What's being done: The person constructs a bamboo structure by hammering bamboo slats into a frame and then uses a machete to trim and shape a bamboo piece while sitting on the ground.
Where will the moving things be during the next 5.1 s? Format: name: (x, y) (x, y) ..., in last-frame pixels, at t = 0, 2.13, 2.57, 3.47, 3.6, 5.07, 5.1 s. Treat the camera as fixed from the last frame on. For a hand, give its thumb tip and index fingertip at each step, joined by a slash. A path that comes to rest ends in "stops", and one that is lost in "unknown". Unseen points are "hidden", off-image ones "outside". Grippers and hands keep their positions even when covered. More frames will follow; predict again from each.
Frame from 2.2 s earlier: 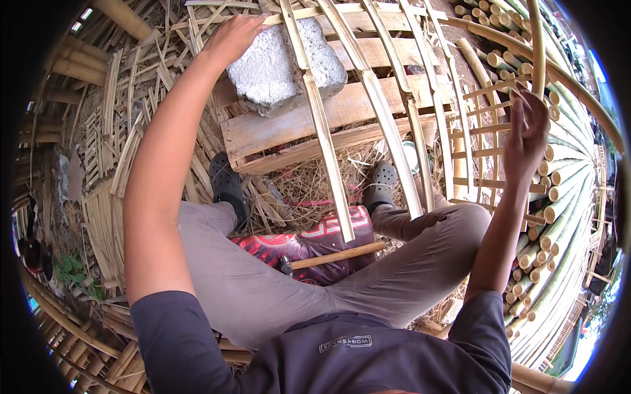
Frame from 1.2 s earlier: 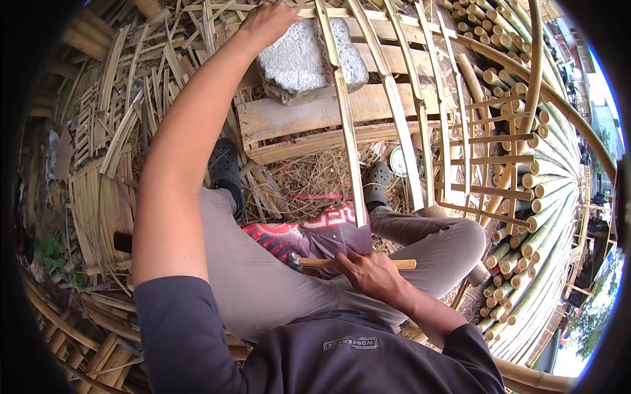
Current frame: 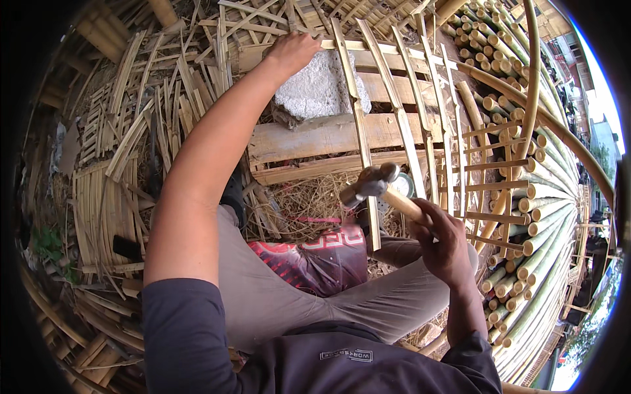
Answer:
ball-peen hammer with wooden handle: (396, 200) (435, 205) (303, 250) (325, 231) (352, 227) (341, 243) (341, 242)
frame of joined bamboo slats: (406, 120) (411, 108) stops
left hand: (316, 47)/(316, 39) (346, 176)/(334, 163) (324, 214)/(355, 223) (268, 312)/(273, 258) (113, 204)/(135, 178) (224, 163)/(220, 160) (224, 161)/(220, 159)
right hand: (412, 226)/(416, 202) (428, 224)/(420, 212) (337, 296)/(331, 261) (364, 293)/(341, 283) (372, 301)/(352, 284) (352, 305)/(335, 293) (351, 305)/(334, 294)

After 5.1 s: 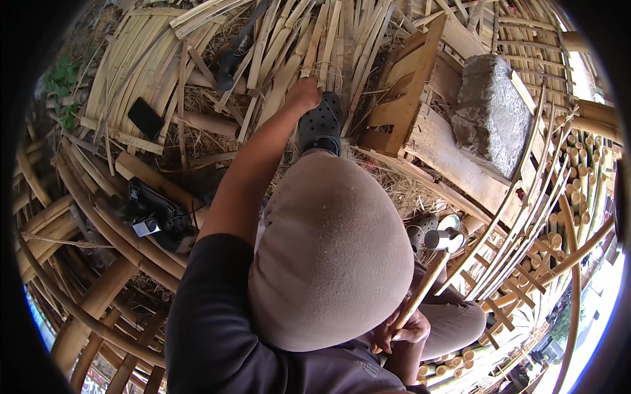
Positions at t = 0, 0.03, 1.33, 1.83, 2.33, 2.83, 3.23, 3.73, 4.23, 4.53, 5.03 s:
ball-peen hammer with wooden handle: (426, 281) (426, 280) (398, 246) (397, 243) (397, 240) (396, 237) (387, 253) (374, 245) (374, 232) (448, 273) hidden
long split bamboo slat: hidden hidden hidden hidden hidden hidden (278, 42) outside hidden (590, 193) hidden
left hand: (318, 91)/(314, 84) (318, 89)/(314, 83) (277, 58)/(268, 47) (293, 56)/(284, 53) (269, 59)/(262, 48) (267, 58)/(261, 47) (280, 48)/(281, 46) (270, 20)/(262, 7) outside (443, 295)/(424, 270) unknown
right hand: (397, 337)/(390, 321) (396, 337)/(389, 321) (384, 313)/(376, 291) (385, 312)/(376, 289) (386, 309)/(379, 284) (384, 306)/(377, 281) (372, 305)/(365, 285) (359, 277)/(360, 252) (358, 263)/(362, 249) (415, 299)/(418, 294) unknown

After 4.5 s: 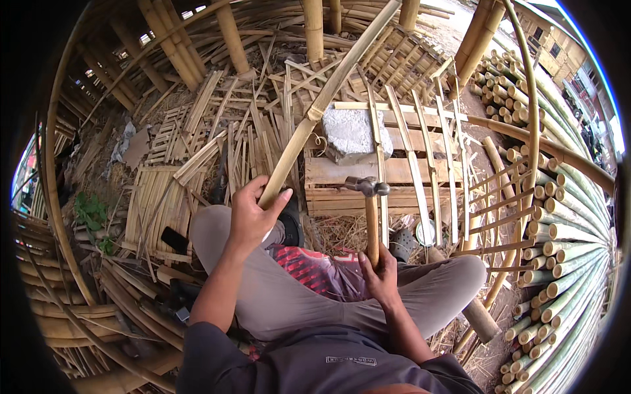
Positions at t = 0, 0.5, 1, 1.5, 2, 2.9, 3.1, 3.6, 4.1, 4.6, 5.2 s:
ball-peen hammer with wooden handle: (372, 225) (413, 61) (293, 117) (333, 127) (349, 130) (382, 128) (387, 125) (355, 124) (367, 116) (358, 152) (362, 137)
long split bamboo slat: (315, 113) (276, 145) (230, 155) (263, 97) (303, 74) (290, 90) (302, 87) (305, 81) (317, 78) (317, 80) (310, 88)
left hand: (286, 189)/(278, 188) (154, 181)/(156, 147) (113, 136)/(109, 84) outside/(199, 8) outside outside/(286, 9) outside/(312, 15) outside/(302, 23) outside/(326, 19) outside/(325, 17) outside/(323, 15)
right hand: (361, 254)/(366, 253) (394, 101)/(405, 112) (298, 147)/(305, 150) (323, 142)/(326, 151) (337, 144)/(334, 150) (371, 147)/(369, 143) (378, 153)/(382, 141) (372, 154)/(375, 140) (377, 146)/(384, 141) (374, 168)/(379, 162) (377, 164)/(383, 160)

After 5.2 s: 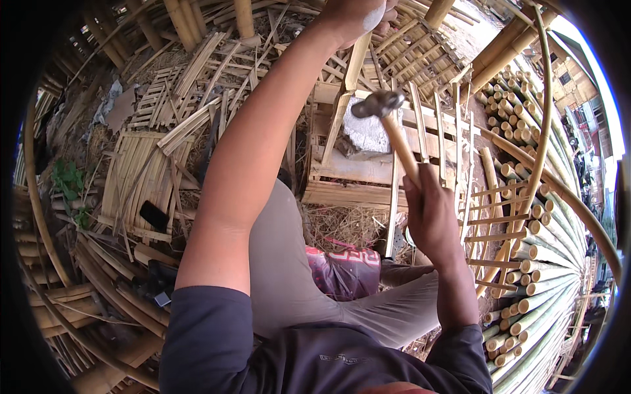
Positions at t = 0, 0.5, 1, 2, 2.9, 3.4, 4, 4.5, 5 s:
ball-peen hammer with wooden handle: (399, 146) (459, 121) (459, 106) (452, 93) (398, 81) (444, 29) (364, 121) (374, 105) (454, 40)
long split bamboo slat: (352, 77) (353, 73) (340, 70) (343, 70) (319, 67) (324, 64) (328, 63) (324, 68) (328, 72)
right hand: (411, 181)/(418, 177) (446, 162)/(451, 152) (441, 147)/(440, 147) (433, 133)/(433, 141) (402, 121)/(407, 122) (402, 82)/(408, 84) (391, 132)/(395, 134) (395, 124)/(399, 118) (449, 68)/(442, 71)

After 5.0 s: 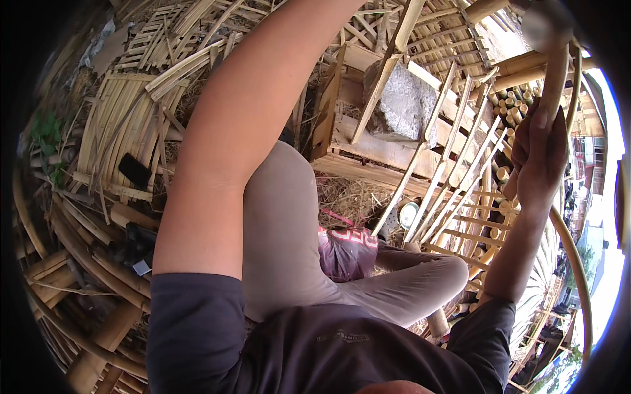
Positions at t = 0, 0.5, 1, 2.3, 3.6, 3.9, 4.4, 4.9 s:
ball-peen hammer with wooden handle: (553, 84) (513, 128) (518, 151) (456, 234) (344, 192) (346, 187) (360, 181) (349, 184)
long split bamboo slat: (398, 41) (433, 67) (445, 79) (396, 169) (305, 172) (304, 184) (323, 182) (313, 176)
right hand: (540, 105)/(528, 101) (506, 154)/(501, 153) (512, 178)/(508, 175) (449, 244)/(441, 251) (354, 210)/(358, 212) (354, 206)/(358, 206) (364, 202)/(368, 206) (349, 207)/(355, 202)

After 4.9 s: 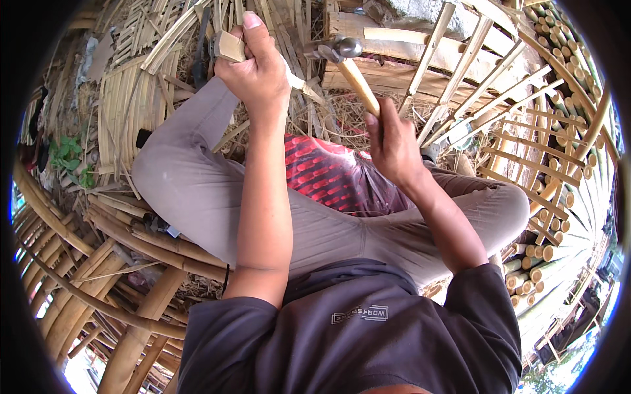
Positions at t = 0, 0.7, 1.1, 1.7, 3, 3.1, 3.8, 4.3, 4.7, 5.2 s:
ball-peen hammer with wooden handle: (361, 89) (360, 85) (346, 97) (381, 76) (338, 93) (338, 102) (374, 80) (342, 88) (335, 130) (316, 155)
long split bamboo slat: (294, 81) (279, 74) (294, 80) (309, 80) (288, 68) (288, 65) (284, 69) (274, 71) (238, 46) (209, 73)
left hand: (249, 18)/(266, 51) (235, 18)/(243, 50) (257, 26)/(267, 53) (285, 18)/(282, 60) (284, 2)/(285, 37) (277, 1)/(280, 35) (264, 3)/(258, 38) (245, 5)/(243, 38) outside (103, 43)/(110, 72)
right hand: (366, 117)/(375, 111) (367, 114)/(377, 112) (358, 120)/(368, 119) (385, 104)/(394, 106) (353, 118)/(363, 115) (355, 123)/(364, 120) (375, 109)/(385, 108) (351, 116)/(362, 116) (350, 149)/(358, 143) (341, 171)/(339, 156)

